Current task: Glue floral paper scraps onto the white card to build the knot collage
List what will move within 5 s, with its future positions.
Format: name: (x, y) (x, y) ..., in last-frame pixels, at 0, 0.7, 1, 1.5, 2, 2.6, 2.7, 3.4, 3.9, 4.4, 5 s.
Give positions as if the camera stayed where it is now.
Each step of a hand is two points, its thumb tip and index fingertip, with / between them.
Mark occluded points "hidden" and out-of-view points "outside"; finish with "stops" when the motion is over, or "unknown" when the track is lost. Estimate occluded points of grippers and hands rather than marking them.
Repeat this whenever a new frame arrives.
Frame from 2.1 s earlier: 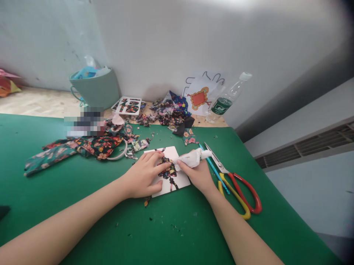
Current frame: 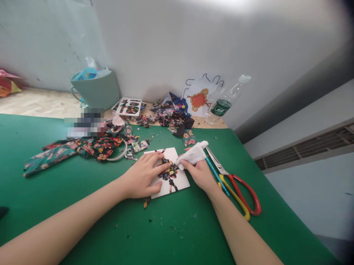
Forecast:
right hand: (182, 159)/(182, 152) (181, 161)/(185, 158) (181, 160)/(186, 158) (180, 162)/(185, 159) (183, 159)/(187, 157) (182, 160)/(183, 158) (182, 160)/(183, 159) (182, 161)/(182, 160) (182, 161)/(182, 159) (182, 161)/(187, 158) (182, 161)/(188, 160)

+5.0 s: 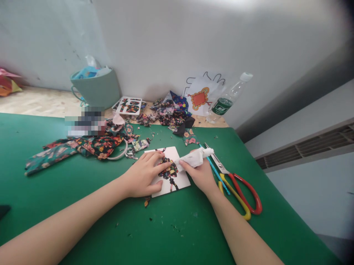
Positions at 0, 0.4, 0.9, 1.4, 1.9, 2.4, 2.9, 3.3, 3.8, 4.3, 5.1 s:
right hand: (182, 160)/(188, 159) (183, 162)/(191, 160) (182, 162)/(190, 160) (183, 160)/(191, 158) (182, 161)/(187, 162) (182, 160)/(185, 158) (182, 160)/(184, 160) (183, 158)/(186, 157) (184, 158)/(182, 154) stops

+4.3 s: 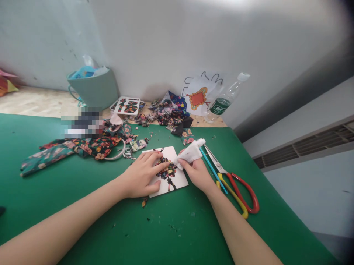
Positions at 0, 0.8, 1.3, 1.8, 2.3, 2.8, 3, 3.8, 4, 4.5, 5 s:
left hand: (158, 181)/(170, 164) (158, 182)/(171, 164) (158, 181)/(170, 165) (159, 182)/(167, 158) (159, 182)/(167, 158) (159, 182)/(166, 157) (159, 182)/(167, 159) (158, 182)/(170, 165) stops
right hand: (180, 159)/(178, 154) (180, 157)/(179, 154) (180, 157)/(179, 154) (177, 160)/(177, 157) (177, 160)/(176, 158) (176, 160)/(176, 159) (177, 160)/(177, 159) (179, 160)/(184, 161) stops

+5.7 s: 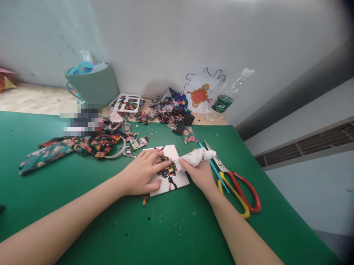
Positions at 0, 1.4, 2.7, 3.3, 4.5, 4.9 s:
right hand: (182, 159)/(187, 162) (181, 158)/(181, 157) (180, 159)/(188, 160) stops

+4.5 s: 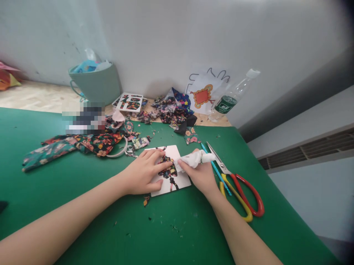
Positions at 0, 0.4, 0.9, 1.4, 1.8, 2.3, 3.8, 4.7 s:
white card with floral knot collage: (167, 171) (167, 171) (167, 171) (169, 171) (171, 172) stops
left hand: (160, 180)/(174, 164) (161, 180)/(173, 164) (161, 180)/(173, 164) (162, 181)/(169, 157) (163, 177)/(169, 156) (162, 178)/(170, 160) (161, 186)/(170, 169) (160, 184)/(169, 169)
right hand: (181, 160)/(189, 162) (184, 159)/(190, 161) (184, 159)/(190, 161) (184, 158)/(187, 156) (184, 158)/(187, 155) (184, 163)/(188, 163) (179, 164)/(181, 166) (178, 164)/(180, 165)

